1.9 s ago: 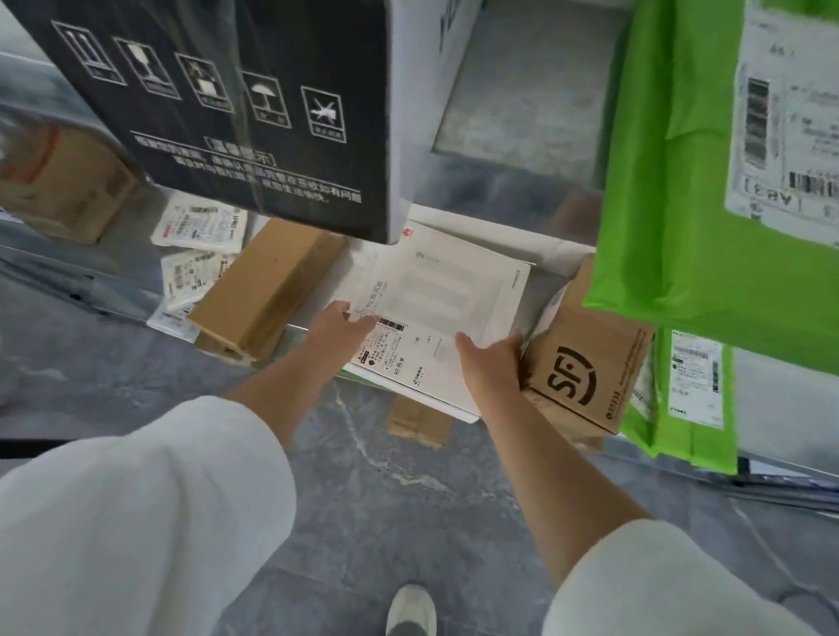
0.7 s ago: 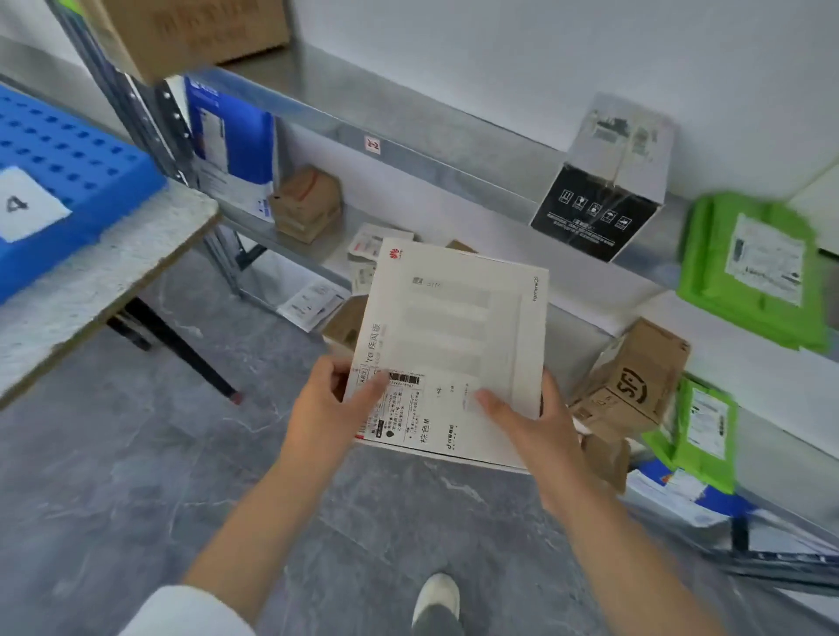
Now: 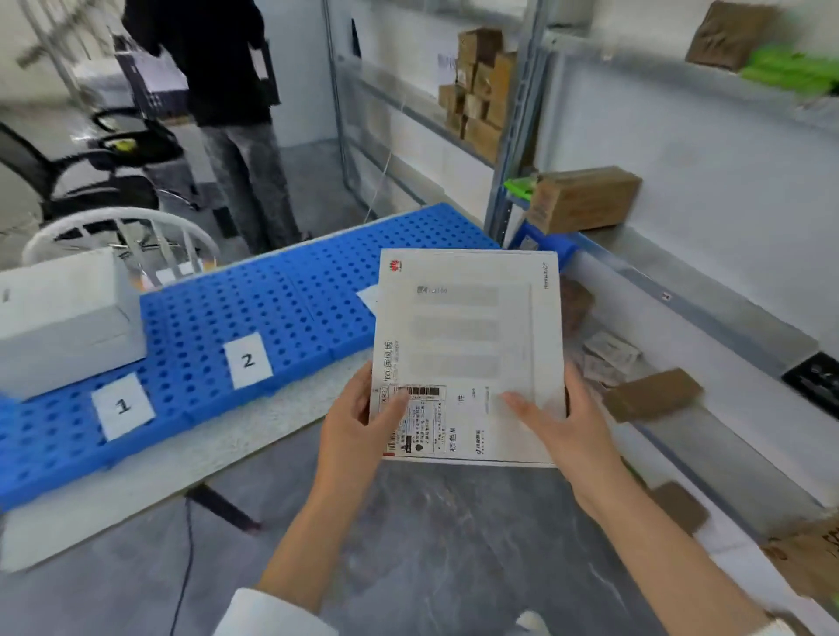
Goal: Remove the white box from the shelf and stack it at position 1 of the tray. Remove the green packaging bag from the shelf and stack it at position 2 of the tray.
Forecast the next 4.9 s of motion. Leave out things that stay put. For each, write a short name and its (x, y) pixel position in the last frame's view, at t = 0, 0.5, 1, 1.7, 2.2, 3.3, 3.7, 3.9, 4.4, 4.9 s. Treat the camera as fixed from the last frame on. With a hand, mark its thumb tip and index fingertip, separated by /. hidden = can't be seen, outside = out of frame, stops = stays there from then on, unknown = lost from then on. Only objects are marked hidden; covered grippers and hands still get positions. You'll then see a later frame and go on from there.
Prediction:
flat white Huawei box: (468, 354) (258, 320) (106, 244) outside outside outside outside outside hidden hidden
left hand: (407, 393)/(398, 363) (209, 386)/(180, 351) (58, 300)/(27, 275) outside outside outside (124, 131)/(135, 95) (258, 111)/(269, 56) (570, 122)/(599, 70) (722, 72)/(758, 18)
right hand: (506, 391)/(539, 341) (313, 343)/(341, 286) (156, 258)/(197, 217) (11, 234)/(50, 206) outside/(21, 235) outside/(14, 185) (161, 160)/(191, 115) (297, 153)/(335, 106) (626, 160)/(679, 101) (761, 94)/(824, 54)

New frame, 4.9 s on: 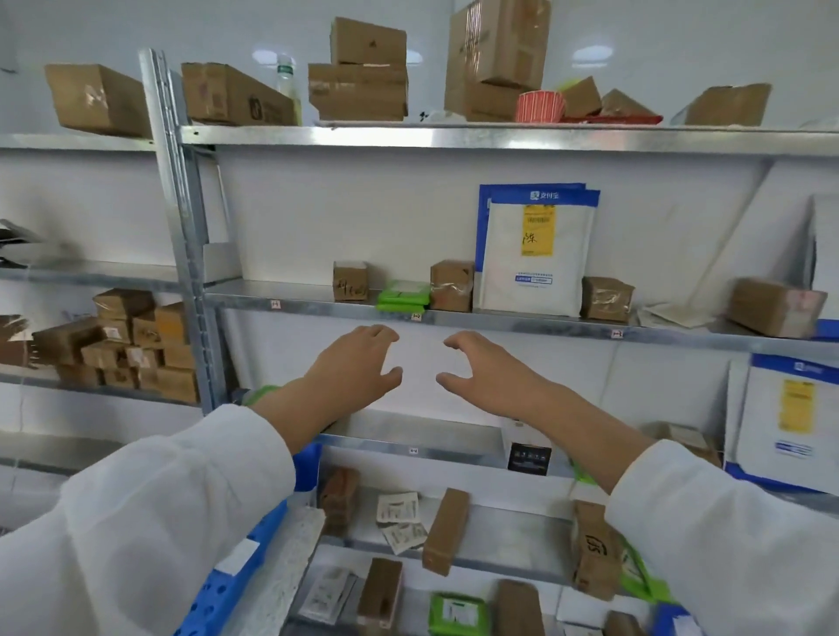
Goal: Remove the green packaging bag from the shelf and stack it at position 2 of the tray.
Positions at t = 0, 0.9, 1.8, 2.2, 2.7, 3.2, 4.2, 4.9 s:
green packaging bag with label: (404, 296) (404, 296) (398, 291) (397, 291) (381, 247) (337, 289) outside outside
left hand: (404, 362)/(401, 325) (381, 297)/(377, 290) (377, 289)/(378, 293) (376, 290)/(381, 295) (356, 252)/(361, 243) (316, 305)/(307, 289) outside outside
right hand: (435, 372)/(443, 338) (411, 304)/(413, 295) (409, 298)/(404, 300) (413, 294)/(417, 293) (399, 259)/(390, 253) (357, 306)/(350, 290) outside outside

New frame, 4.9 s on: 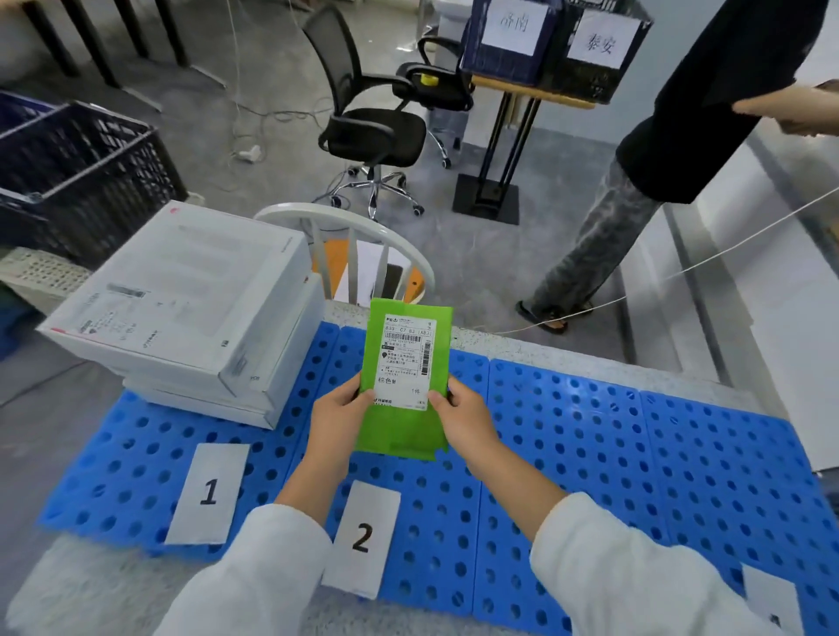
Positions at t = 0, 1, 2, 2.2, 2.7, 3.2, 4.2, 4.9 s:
green packaging bag with label: (405, 378) (382, 373) stops
left hand: (375, 391)/(376, 363) (369, 368)/(371, 343) outside outside outside outside outside outside
right hand: (432, 391)/(425, 372) (426, 386)/(432, 378) outside outside outside outside outside outside

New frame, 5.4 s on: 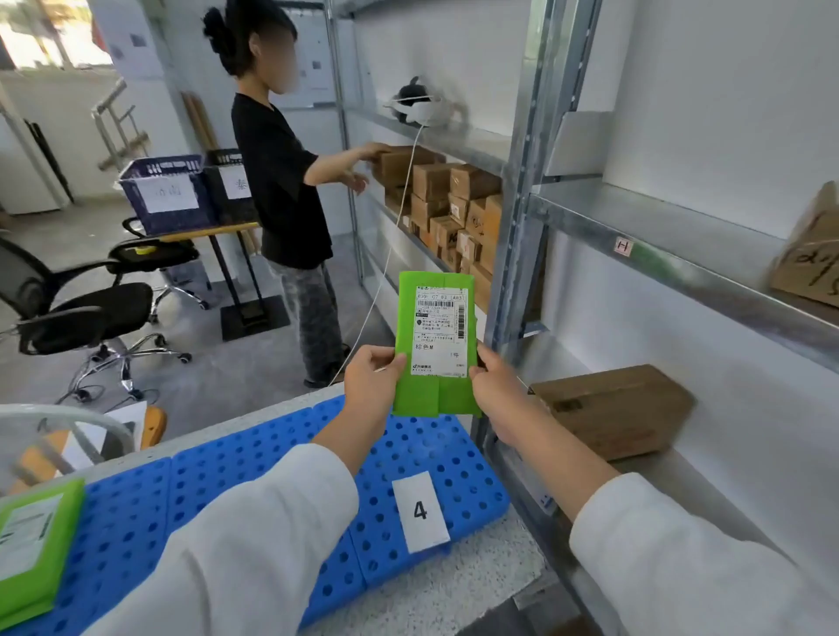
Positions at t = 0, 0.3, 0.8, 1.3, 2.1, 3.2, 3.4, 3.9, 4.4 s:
green packaging bag with label: (437, 344) (334, 378) (150, 435) (96, 484) (96, 503) (93, 515) stops
left hand: (401, 356)/(397, 356) (304, 397)/(312, 385) (117, 462)/(124, 447) (69, 508)/(72, 504) (71, 533)/(66, 531) (46, 475)/(46, 452) (63, 457)/(67, 431) (157, 410)/(161, 384) (442, 526)/(443, 476)
right hand: (476, 363)/(468, 333) (367, 393)/(380, 356) (187, 445)/(187, 425) (124, 489)/(134, 479) (126, 510)/(145, 494) (75, 492)/(109, 450) (78, 463)/(109, 408) (217, 433)/(242, 384) (486, 590)/(527, 505)

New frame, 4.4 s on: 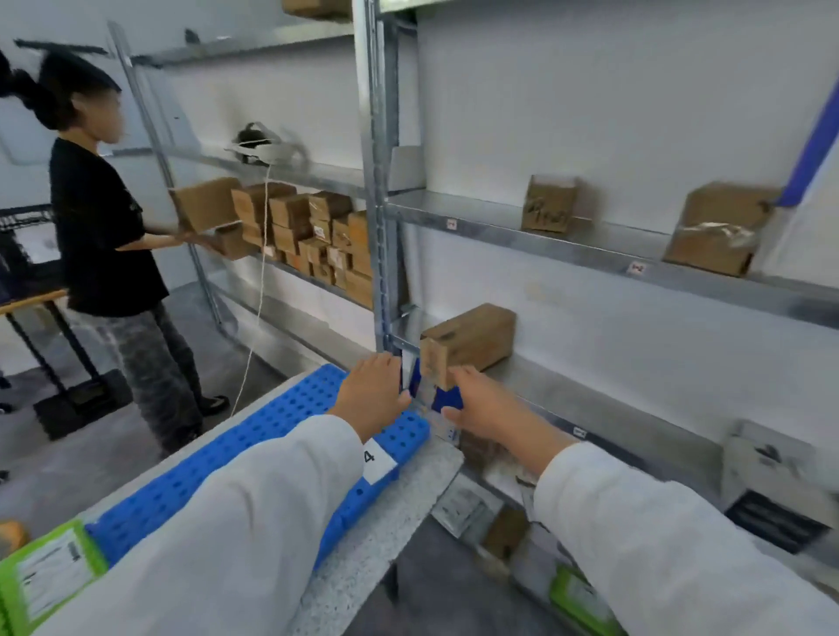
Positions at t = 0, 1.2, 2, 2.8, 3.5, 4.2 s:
left hand: (408, 385)/(398, 365) outside outside outside outside outside
right hand: (441, 408)/(448, 362) outside outside outside outside outside

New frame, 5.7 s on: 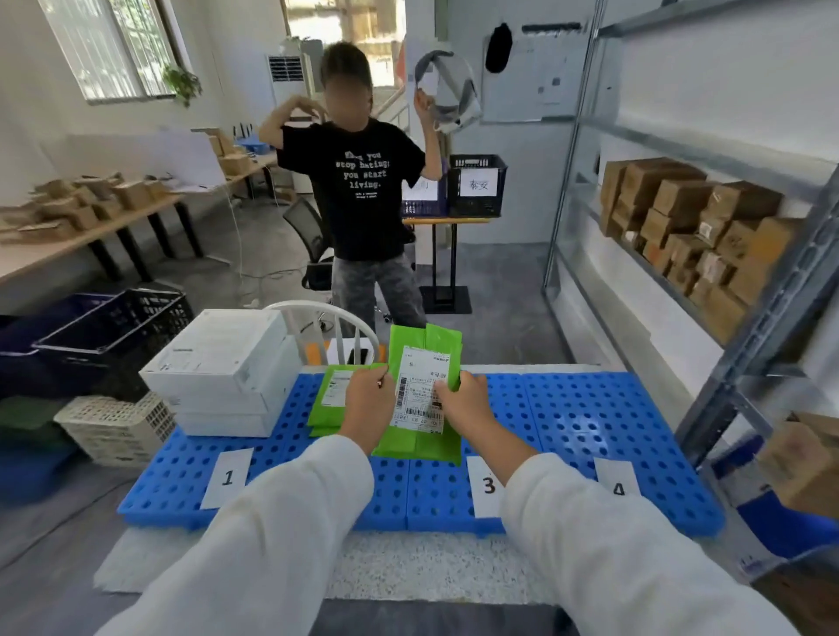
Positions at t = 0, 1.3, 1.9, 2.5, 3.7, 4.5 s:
green packaging bag with label: (419, 393) (325, 366) (337, 384) (338, 366) (377, 378) hidden
left hand: (385, 377)/(385, 396) (305, 358)/(312, 365) (320, 376)/(324, 376) (318, 361)/(320, 361) (372, 345)/(369, 331) (532, 328)/(537, 297)
right hand: (440, 380)/(446, 383) (335, 358)/(349, 361) (346, 383)/(364, 381) (353, 362)/(366, 366) (390, 348)/(403, 341) (554, 340)/(584, 338)

